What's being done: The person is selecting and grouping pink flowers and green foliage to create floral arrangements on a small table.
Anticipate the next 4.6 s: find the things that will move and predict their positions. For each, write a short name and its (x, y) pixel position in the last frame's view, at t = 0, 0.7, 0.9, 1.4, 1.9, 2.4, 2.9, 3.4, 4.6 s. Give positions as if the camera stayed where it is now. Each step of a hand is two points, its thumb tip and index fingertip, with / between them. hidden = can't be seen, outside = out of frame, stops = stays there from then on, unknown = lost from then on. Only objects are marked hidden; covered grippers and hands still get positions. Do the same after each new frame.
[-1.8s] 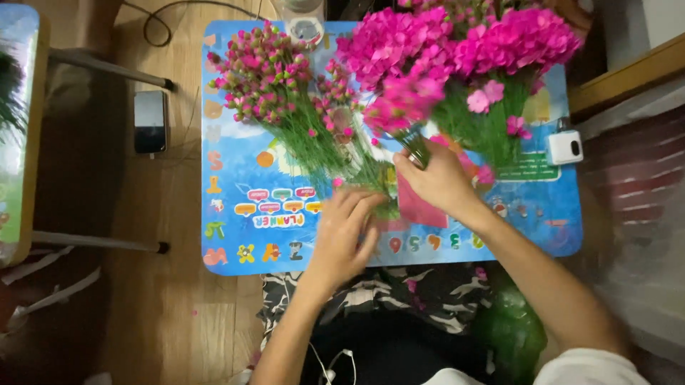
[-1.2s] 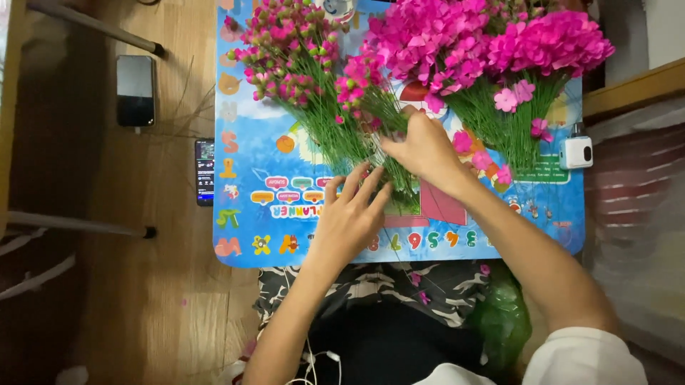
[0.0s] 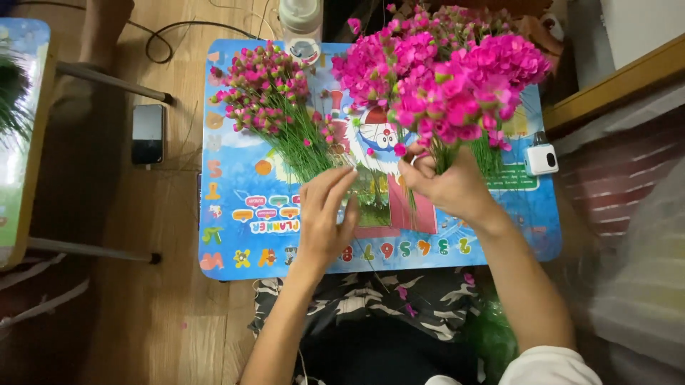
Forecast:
bunch of pink flower buds with green stems: (447, 112) (479, 117) (468, 129) (452, 141) (443, 140) (427, 160) (392, 195) (460, 206) (408, 191)
left hand: (349, 194)/(358, 172) (430, 165)/(426, 131) (427, 162)/(424, 137) (400, 151)/(408, 156) (392, 150)/(409, 176) (348, 131)/(375, 151) (413, 129)/(424, 130) (440, 189)/(459, 180) (478, 224)/(514, 113)
right hand: (398, 167)/(405, 157) (412, 162)/(421, 159) (408, 165)/(424, 171) (394, 181)/(421, 186) (384, 177)/(411, 185) (379, 197)/(395, 190) (395, 239)/(376, 193) (394, 228)/(384, 193) (399, 197)/(402, 188)

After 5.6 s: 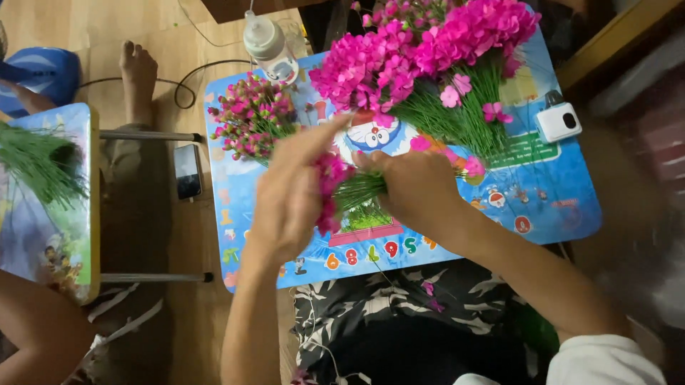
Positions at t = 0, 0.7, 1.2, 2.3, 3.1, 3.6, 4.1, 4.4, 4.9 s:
bunch of pink flower buds with green stems: (345, 190) (371, 154) (328, 152) (327, 145) (355, 131) (379, 119) (404, 152) (438, 153) (423, 180)
left hand: (309, 164)/(343, 125) (273, 215)/(297, 193) (245, 227)/(281, 212) (249, 225)/(282, 214) (342, 260)/(349, 257) (371, 279)/(374, 278) (369, 246)/(368, 244) (344, 236)/(348, 234) (249, 144)/(251, 122)
right hand: (386, 185)/(366, 158) (371, 174)/(390, 165) (345, 172)/(362, 162) (339, 168)/(361, 159) (366, 169)/(377, 160) (382, 160)/(397, 156) (416, 177)/(420, 191) (437, 193)/(425, 174) (429, 219)/(420, 208)

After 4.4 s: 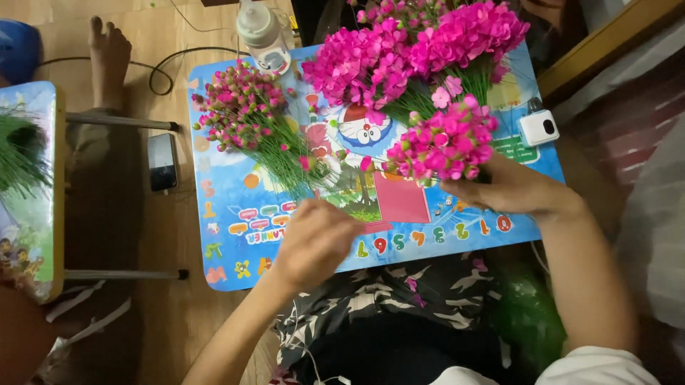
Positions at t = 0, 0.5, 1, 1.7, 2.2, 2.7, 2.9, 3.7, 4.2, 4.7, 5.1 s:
bunch of pink flower buds with green stems: (447, 148) (429, 175) (416, 188) (406, 175) (401, 175) (491, 123) (547, 123) (490, 198) (489, 221) (518, 213) (516, 210)
left hand: (355, 229)/(361, 226) (269, 129)/(273, 106) (364, 137)/(382, 124) (414, 135)/(427, 127) (372, 117)/(417, 121) (295, 124)/(378, 102) (327, 173)/(388, 155) (336, 165)/(363, 156) (395, 179)/(428, 165) (382, 173)/(421, 161) (340, 209)/(343, 193)
right hand: (446, 187)/(433, 169) (436, 213)/(425, 203) (428, 227)/(419, 221) (381, 212)/(391, 221) (375, 226)/(361, 198) (420, 179)/(434, 187) (486, 151)/(463, 172) (414, 191)/(412, 216) (430, 206)/(423, 227) (467, 197)/(437, 230) (459, 195)/(449, 231)

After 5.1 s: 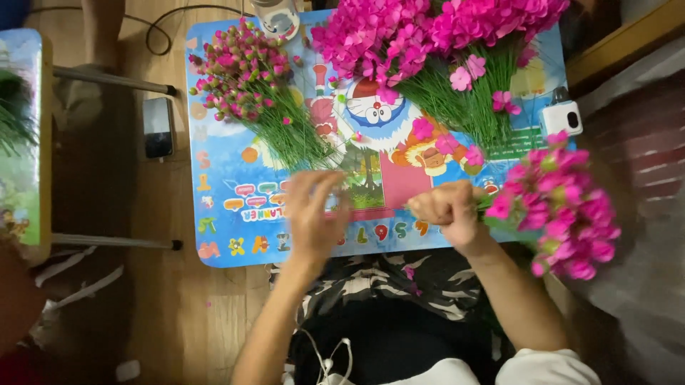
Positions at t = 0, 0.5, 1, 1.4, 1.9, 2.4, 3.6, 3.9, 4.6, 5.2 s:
bunch of pink flower buds with green stems: (535, 209) (499, 192) (557, 128) (536, 125) (522, 124) (515, 128) (507, 95) (480, 93) (425, 85) (367, 105)
left hand: (341, 188)/(345, 172) (285, 202)/(284, 206) (342, 117)/(332, 117) (322, 108)/(324, 112) (310, 107)/(316, 111) (306, 96)/(314, 96) (302, 136)/(283, 151) (297, 139)/(286, 152) (272, 147)/(278, 156) (322, 159)/(328, 150)
right hand: (475, 186)/(456, 223) (445, 178)/(431, 217) (489, 121)/(467, 160) (479, 134)/(466, 175) (457, 139)/(451, 181) (448, 144)/(435, 183) (459, 90)/(435, 118) (441, 99)/(428, 130) (378, 109)/(367, 133) (318, 160)/(316, 148)

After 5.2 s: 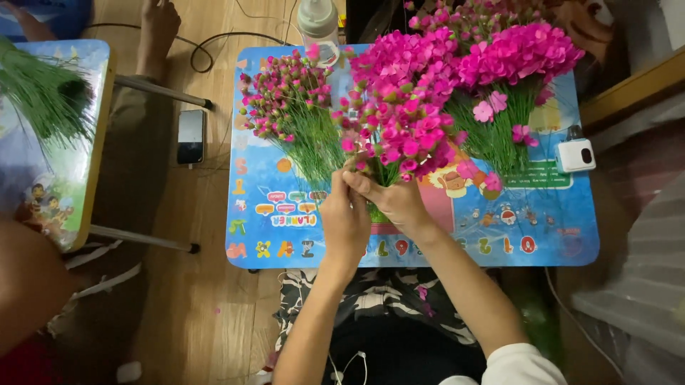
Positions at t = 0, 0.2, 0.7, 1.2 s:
bunch of pink flower buds with green stems: (400, 134) (418, 130) (477, 122) (512, 129)
left hand: (356, 178)/(363, 170) (369, 180)/(374, 166) (382, 193)/(388, 179) (358, 217)/(370, 195)
right hand: (350, 179)/(348, 169) (364, 172)/(358, 178) (431, 139)/(413, 159) (460, 134)/(443, 165)

